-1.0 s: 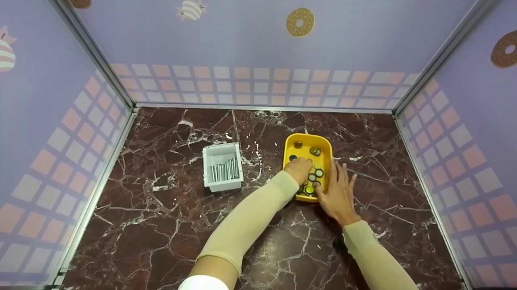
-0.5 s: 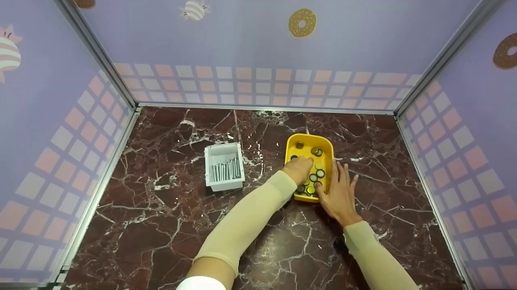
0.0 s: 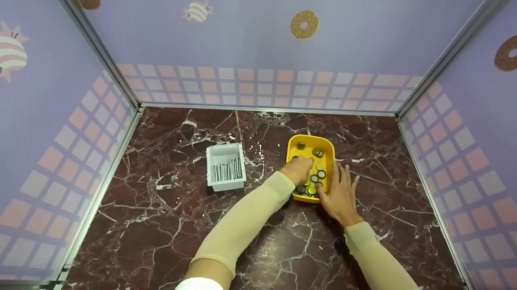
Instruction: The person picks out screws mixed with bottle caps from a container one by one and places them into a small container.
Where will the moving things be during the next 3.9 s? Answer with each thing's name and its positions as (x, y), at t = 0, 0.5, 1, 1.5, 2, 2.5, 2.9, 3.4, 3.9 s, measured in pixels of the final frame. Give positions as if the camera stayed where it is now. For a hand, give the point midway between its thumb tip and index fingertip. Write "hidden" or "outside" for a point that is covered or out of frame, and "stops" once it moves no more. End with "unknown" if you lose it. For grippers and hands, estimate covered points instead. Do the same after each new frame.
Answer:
thin silver screw: hidden hidden hidden (308, 169) (306, 168) (303, 166) (296, 163) (284, 161) (267, 158)
left hand: (304, 169) (304, 169) (304, 170) (306, 169) (306, 167) (301, 164) (295, 161) (283, 159) (268, 157)

